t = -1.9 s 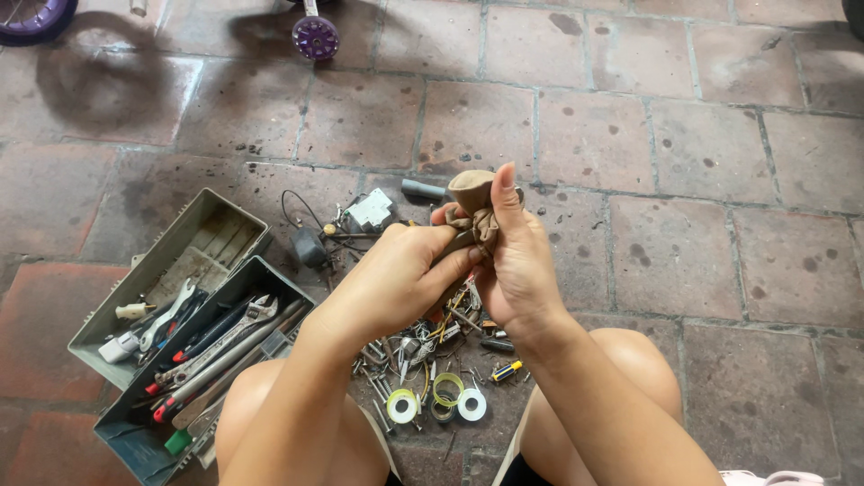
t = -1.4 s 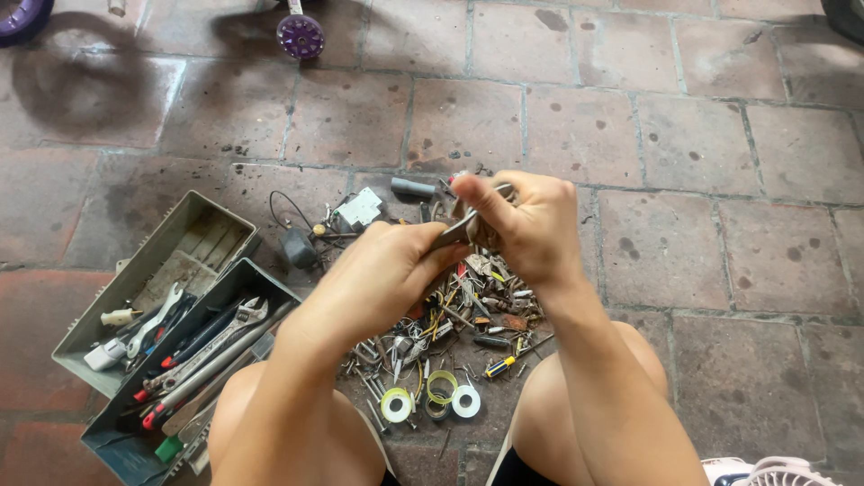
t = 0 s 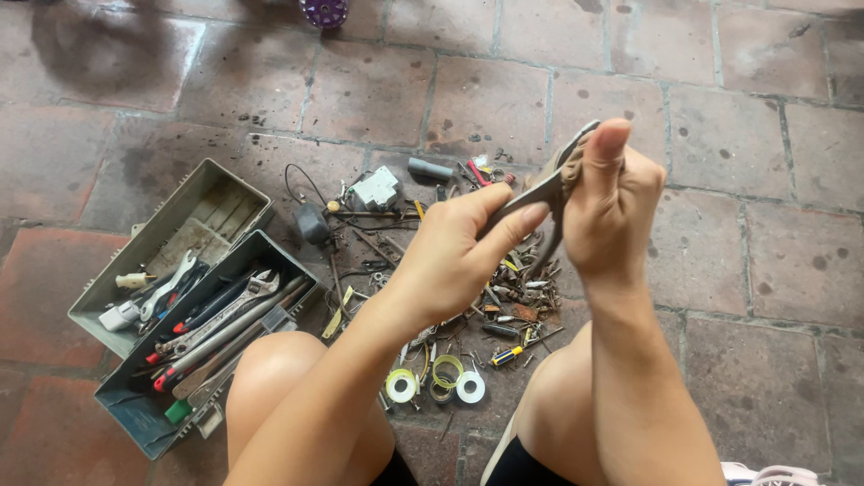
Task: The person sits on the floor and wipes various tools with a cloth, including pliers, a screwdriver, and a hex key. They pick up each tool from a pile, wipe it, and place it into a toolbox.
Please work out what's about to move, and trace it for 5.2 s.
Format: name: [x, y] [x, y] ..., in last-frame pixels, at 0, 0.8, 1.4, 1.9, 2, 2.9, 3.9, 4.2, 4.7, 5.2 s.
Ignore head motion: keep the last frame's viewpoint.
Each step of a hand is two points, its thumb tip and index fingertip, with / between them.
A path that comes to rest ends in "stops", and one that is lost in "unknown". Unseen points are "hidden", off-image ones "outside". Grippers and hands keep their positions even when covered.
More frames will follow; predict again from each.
grey metal pliers: [547, 193] [478, 168] [390, 147] [482, 186] [474, 186] [458, 182] [478, 205] [488, 181] [447, 135] [462, 135]
brown cloth rag: [567, 175] [491, 199] [486, 242] [543, 130] [547, 123] [588, 120] [510, 181] [622, 145] [503, 175] [470, 182]
left hand: [533, 216]/[512, 232] [457, 145]/[470, 144] [355, 91]/[383, 107] [478, 178]/[473, 147] [478, 185]/[477, 154] [459, 196]/[454, 167] [479, 199]/[488, 188] [488, 172]/[492, 182] [416, 120]/[444, 123] [434, 131]/[462, 117]
right hand: [616, 135]/[568, 189] [460, 190]/[461, 196] [480, 219]/[482, 249] [549, 127]/[545, 114] [548, 129]/[549, 111] [578, 121]/[594, 104] [462, 174]/[498, 178] [680, 100]/[626, 105] [526, 153]/[501, 128] [493, 161]/[477, 155]

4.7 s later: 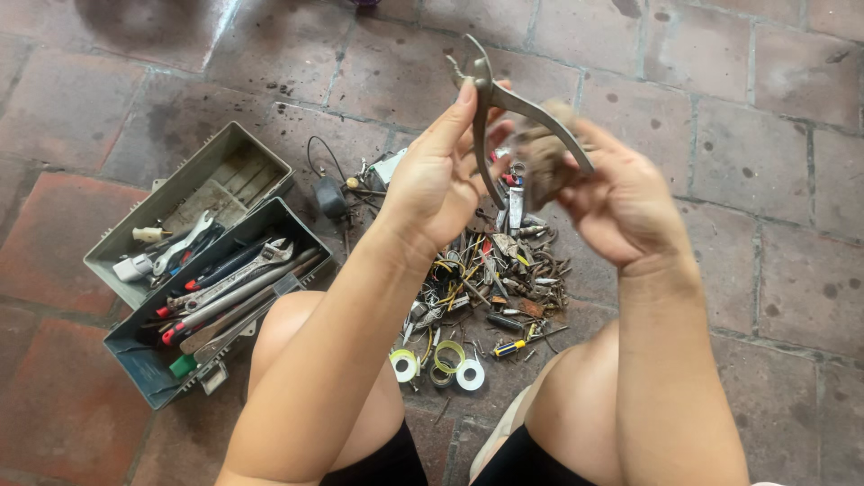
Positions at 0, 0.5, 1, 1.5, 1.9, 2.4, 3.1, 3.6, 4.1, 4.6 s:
grey metal pliers: [491, 111] [509, 111] [511, 132] [454, 125] [522, 152] [495, 137] [458, 138] [439, 118] [473, 134] [429, 95]
brown cloth rag: [543, 159] [510, 162] [541, 127] [626, 115] [541, 178] [534, 167] [577, 133] [527, 156] [513, 155] [497, 168]
left hand: [463, 91]/[490, 98] [481, 104]/[510, 93] [464, 76]/[503, 86] [468, 95]/[457, 127] [537, 142]/[506, 154] [503, 91]/[472, 135] [467, 89]/[455, 134] [428, 65]/[432, 112] [501, 104]/[479, 133] [417, 41]/[420, 87]
right hand: [571, 138]/[547, 111] [538, 142]/[520, 135] [531, 141]/[546, 108] [596, 118]/[600, 94] [525, 167]/[511, 151] [513, 165]/[503, 179] [598, 111]/[612, 91] [529, 168]/[538, 147] [498, 155]/[502, 122] [509, 187]/[516, 199]

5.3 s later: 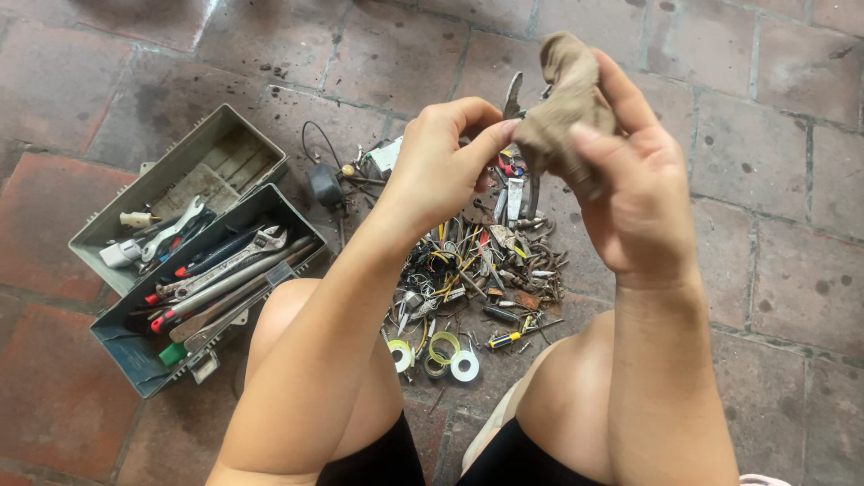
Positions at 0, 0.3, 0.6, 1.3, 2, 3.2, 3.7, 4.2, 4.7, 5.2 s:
grey metal pliers: [524, 135] [522, 174] [507, 166] [541, 152] [545, 136] [538, 149] [520, 127] [494, 96] [506, 144] [508, 145]
brown cloth rag: [566, 115] [557, 153] [541, 155] [578, 131] [597, 130] [543, 172] [530, 173] [583, 145] [607, 134] [614, 122]
left hand: [517, 130]/[511, 130] [508, 170]/[517, 157] [497, 172]/[504, 153] [524, 163]/[528, 146] [533, 149]/[528, 79] [530, 110]/[540, 116] [514, 85]/[521, 103] [467, 41]/[485, 88] [505, 69]/[533, 129] [525, 103]/[493, 154]
right hand: [580, 125]/[587, 49] [542, 151]/[539, 122] [525, 152]/[529, 139] [574, 119]/[572, 109] [573, 106]/[578, 123] [588, 109]/[522, 136] [529, 134]/[499, 158] [608, 99]/[580, 151] [621, 94]/[604, 137] [630, 89]/[613, 103]

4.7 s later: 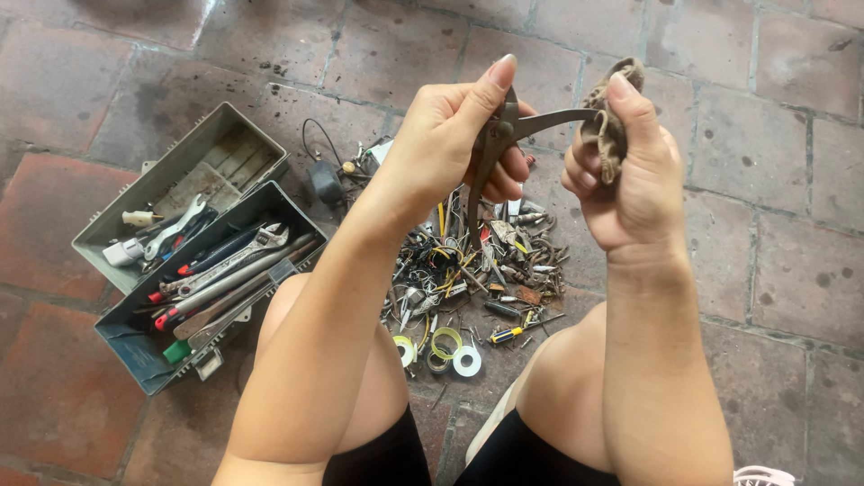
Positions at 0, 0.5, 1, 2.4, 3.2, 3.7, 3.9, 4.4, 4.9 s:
grey metal pliers: [508, 135] [510, 136] [485, 117] [475, 119] [399, 140] [435, 116] [453, 127] [496, 136] [482, 158]
brown cloth rag: [610, 124] [617, 112] [505, 132] [490, 168] [582, 121] [468, 141] [481, 137] [529, 145] [504, 105]
left hand: [506, 58]/[535, 119] [526, 93]/[495, 146] [489, 74]/[473, 119] [473, 48]/[480, 83] [363, 22]/[402, 89] [449, 47]/[425, 104] [476, 58]/[447, 120] [484, 43]/[468, 123] [474, 52]/[475, 114]
right hand: [624, 83]/[607, 128] [633, 78]/[616, 93] [505, 129]/[503, 118] [488, 133]/[464, 165] [626, 91]/[560, 104] [458, 147]/[434, 122] [490, 119]/[449, 143] [560, 101]/[500, 137] [554, 112]/[479, 126]

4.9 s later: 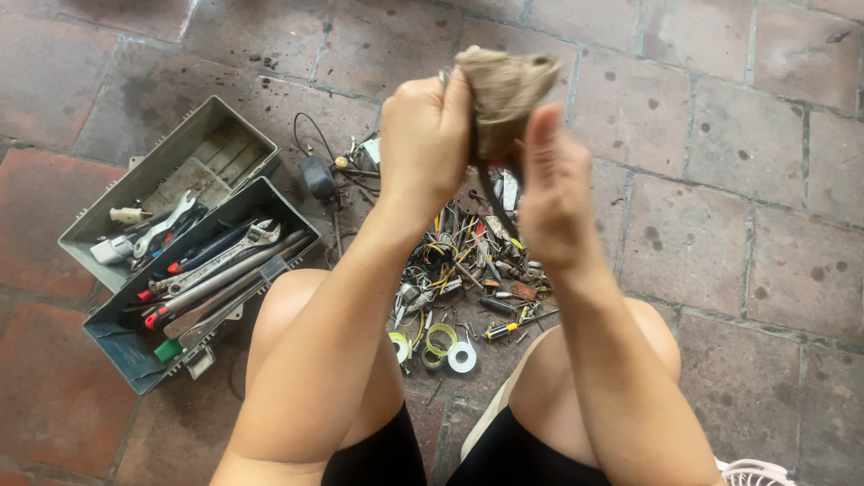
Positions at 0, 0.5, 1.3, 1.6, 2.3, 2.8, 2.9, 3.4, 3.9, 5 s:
grey metal pliers: [479, 155] [461, 144] [439, 134] [462, 88] [490, 127] [519, 145] [523, 134] [522, 164] [552, 96] [535, 138]
brown cloth rag: [502, 101] [483, 126] [469, 173] [485, 143] [592, 94] [558, 108] [575, 85] [539, 101] [615, 94] [567, 70]
left hand: [471, 48]/[472, 111] [443, 45]/[445, 112] [440, 41]/[420, 121] [469, 56]/[481, 105] [508, 125]/[479, 144] [532, 152]/[530, 131] [539, 149]/[534, 136] [535, 174]/[523, 159] [550, 146]/[558, 79] [536, 154]/[546, 148]
right hand: [553, 109]/[476, 123] [477, 154]/[489, 128] [470, 196]/[483, 182] [484, 163]/[503, 160] [633, 86]/[610, 66] [534, 123]/[536, 115] [567, 92]/[550, 100] [519, 129]/[515, 129] [619, 80]/[589, 97] [598, 59]/[586, 26]

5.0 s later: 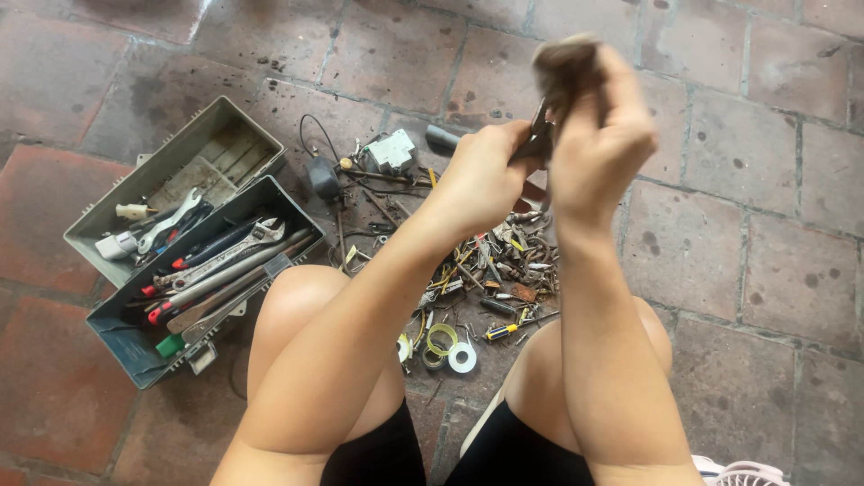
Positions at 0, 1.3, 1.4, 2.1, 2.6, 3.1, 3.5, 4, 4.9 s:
grey metal pliers: [536, 142] [421, 74] [437, 98] [521, 92] [460, 72] [296, 51] [179, 88] [169, 193] hidden
brown cloth rag: [567, 76] [529, 167] [528, 169] [556, 142] [503, 133] [359, 92] [240, 111] [212, 183] [266, 170]
left hand: [537, 158]/[547, 152] [384, 7]/[438, 54] [407, 7]/[455, 84] [332, 11]/[380, 16] [330, 78]/[394, 62] [198, 62]/[233, 42] [108, 89]/[123, 80] [130, 202]/[144, 203] [148, 154]/[139, 160]
right hand: [598, 65]/[587, 33] [539, 76]/[520, 92] [528, 87]/[503, 88] [574, 70]/[542, 66] [524, 77]/[498, 68] [358, 44]/[335, 52] [218, 73]/[213, 91] [194, 165]/[196, 179] [249, 149]/[246, 162]

